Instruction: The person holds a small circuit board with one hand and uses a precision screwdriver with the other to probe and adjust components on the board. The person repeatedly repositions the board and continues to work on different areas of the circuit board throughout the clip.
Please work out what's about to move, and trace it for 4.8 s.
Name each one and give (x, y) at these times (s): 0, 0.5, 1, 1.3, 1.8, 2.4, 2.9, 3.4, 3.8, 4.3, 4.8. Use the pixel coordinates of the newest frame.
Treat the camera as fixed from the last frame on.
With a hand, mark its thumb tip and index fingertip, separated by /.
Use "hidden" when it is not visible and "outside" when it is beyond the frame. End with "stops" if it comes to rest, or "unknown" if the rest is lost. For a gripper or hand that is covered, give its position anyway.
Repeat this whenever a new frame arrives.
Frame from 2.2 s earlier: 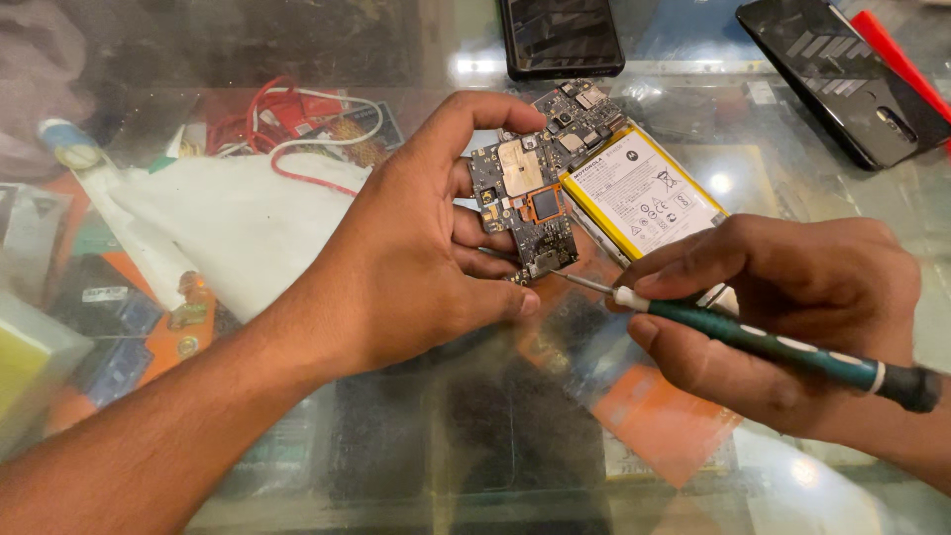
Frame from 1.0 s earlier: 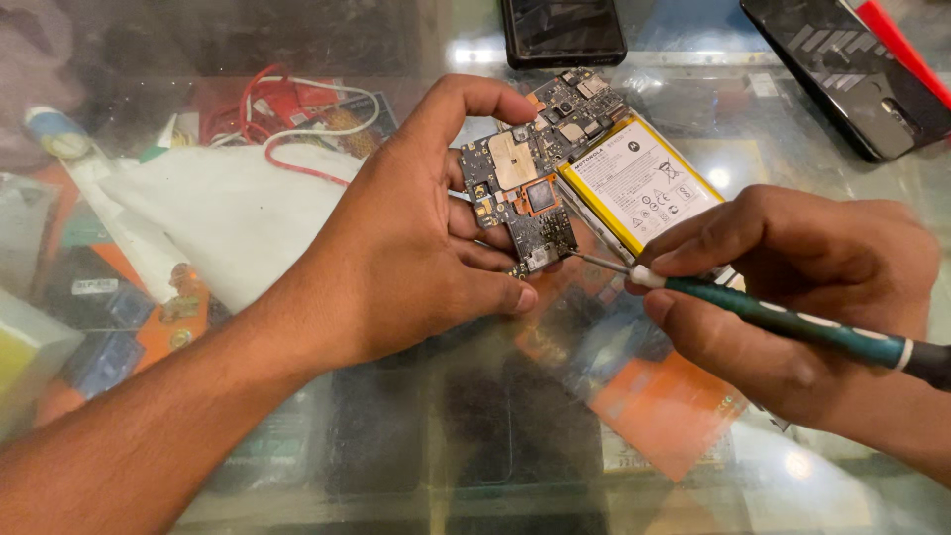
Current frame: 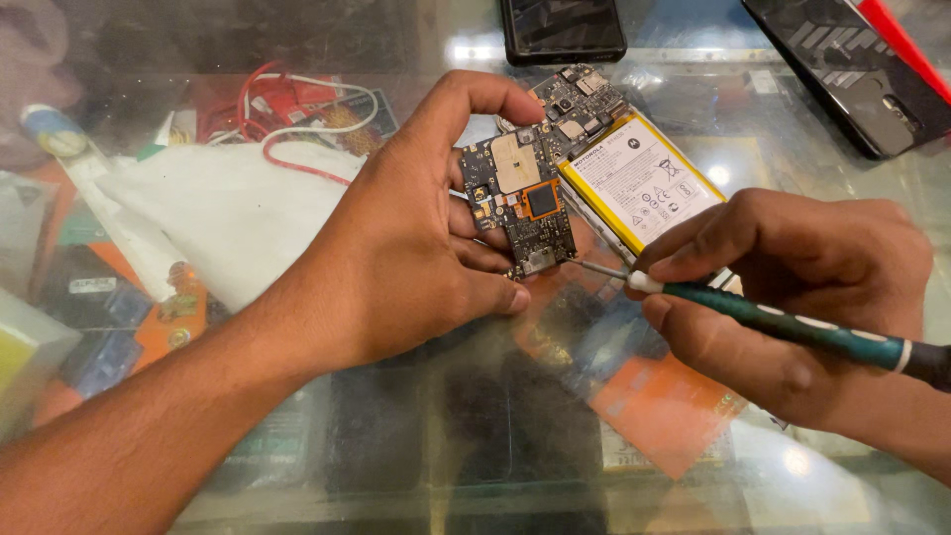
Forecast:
left hand: (532, 300)/(536, 118) (530, 305)/(535, 117) (560, 289)/(539, 131) (558, 285)/(552, 139) (561, 281)/(543, 133) (557, 278)/(540, 137) (539, 290)/(547, 135) (559, 286)/(552, 147) (528, 299)/(538, 149) (546, 291)/(546, 142) (545, 295)/(546, 142)
right hand: (660, 296)/(678, 279) (655, 300)/(674, 277) (641, 338)/(655, 300) (631, 318)/(659, 293) (628, 313)/(655, 281) (643, 321)/(668, 291) (637, 312)/(657, 285) (612, 327)/(624, 312) (657, 327)/(681, 303) (640, 325)/(670, 293) (632, 323)/(663, 292)

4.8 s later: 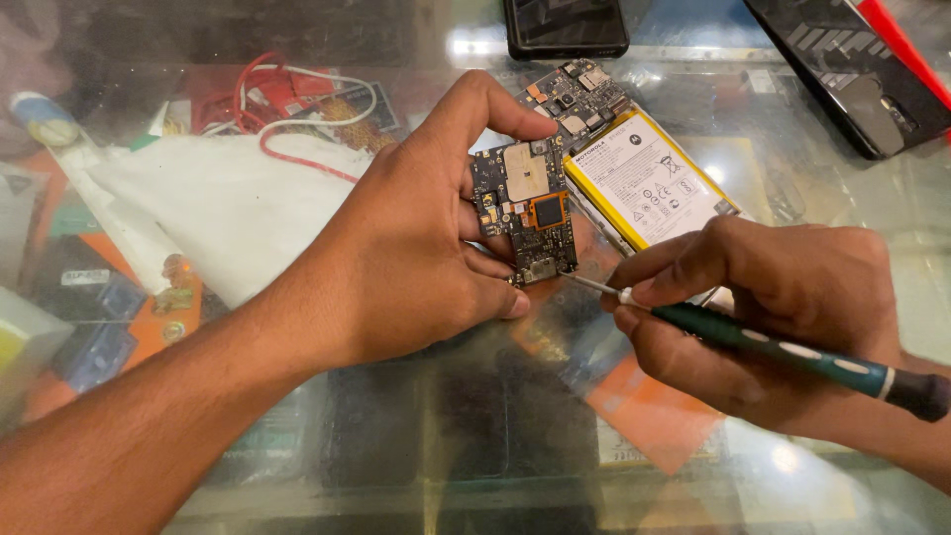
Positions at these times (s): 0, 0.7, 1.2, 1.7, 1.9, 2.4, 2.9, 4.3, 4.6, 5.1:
right hand: (631, 319)/(661, 288) (628, 312)/(661, 285) (634, 311)/(664, 289) (625, 319)/(661, 289) (630, 313)/(663, 293) (657, 278)/(674, 268) (661, 289)/(681, 277) stops

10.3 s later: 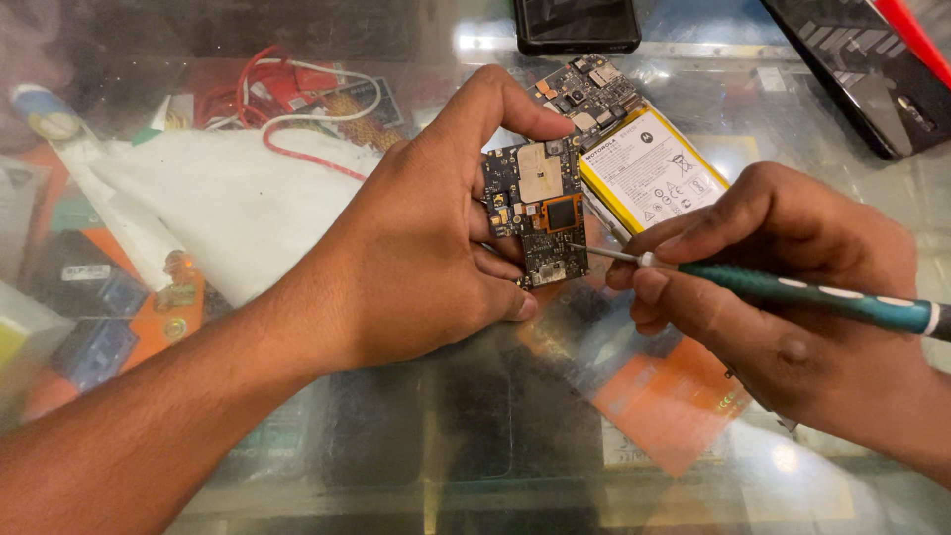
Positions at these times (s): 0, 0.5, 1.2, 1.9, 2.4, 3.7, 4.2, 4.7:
right hand: (667, 275)/(687, 263) (662, 279)/(682, 267) (663, 276)/(679, 262) (660, 276)/(683, 263) (663, 276)/(684, 264) (696, 314)/(703, 285) (670, 310)/(687, 262) (663, 298)/(656, 252)

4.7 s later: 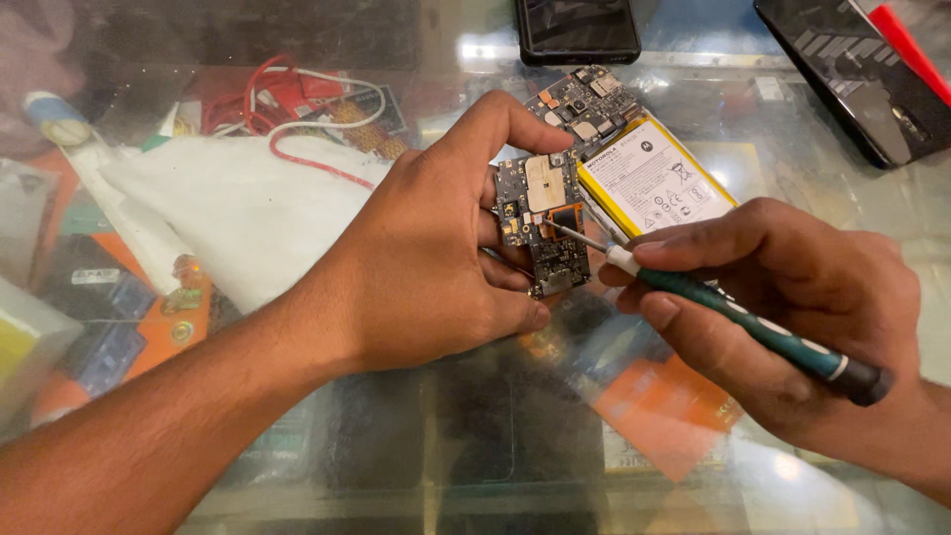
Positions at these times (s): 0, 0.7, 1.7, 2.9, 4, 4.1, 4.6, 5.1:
left hand: (551, 310)/(563, 150) (541, 313)/(566, 153) (539, 313)/(553, 146) (536, 315)/(576, 153) (566, 303)/(598, 151) (568, 304)/(601, 149) (559, 287)/(602, 138) (556, 294)/(583, 161)
right hand: (664, 302)/(658, 257) (666, 303)/(661, 262) (697, 350)/(714, 315) (753, 270)/(755, 244) (636, 311)/(659, 288) (632, 311)/(656, 288) (652, 272)/(663, 240) (752, 276)/(691, 226)

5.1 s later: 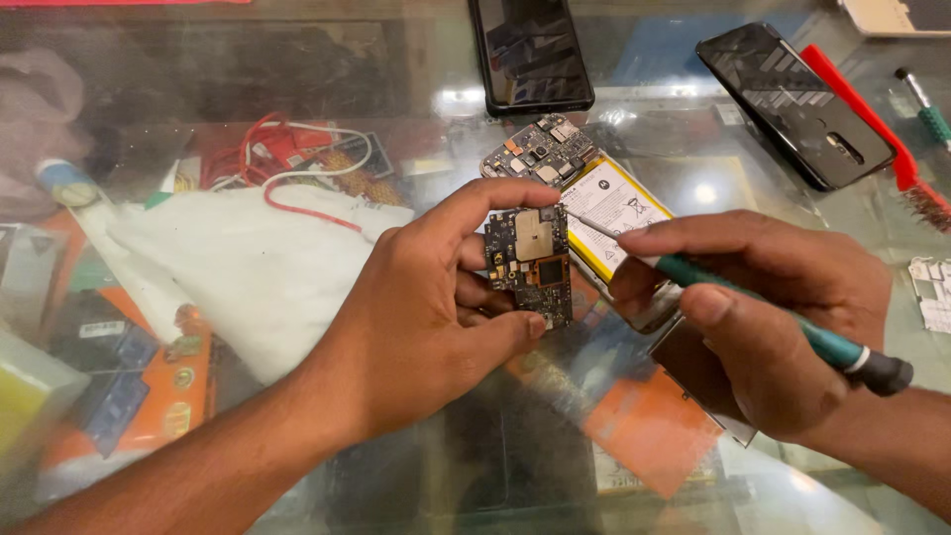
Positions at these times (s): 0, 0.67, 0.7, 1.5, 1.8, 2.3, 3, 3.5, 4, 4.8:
left hand: (532, 322)/(549, 199) (521, 329)/(552, 206) (521, 331)/(550, 208) (529, 321)/(539, 170) (542, 347)/(543, 156) (558, 358)/(550, 165) (565, 350)/(550, 175) (565, 328)/(542, 171) (542, 317)/(528, 118) (535, 309)/(526, 133)
right hand: (707, 298)/(654, 253) (673, 319)/(682, 282) (677, 320)/(683, 282) (656, 331)/(664, 299) (650, 333)/(659, 294) (651, 334)/(665, 294) (667, 341)/(673, 285) (680, 331)/(701, 299) (668, 331)/(692, 293) (670, 329)/(695, 289)

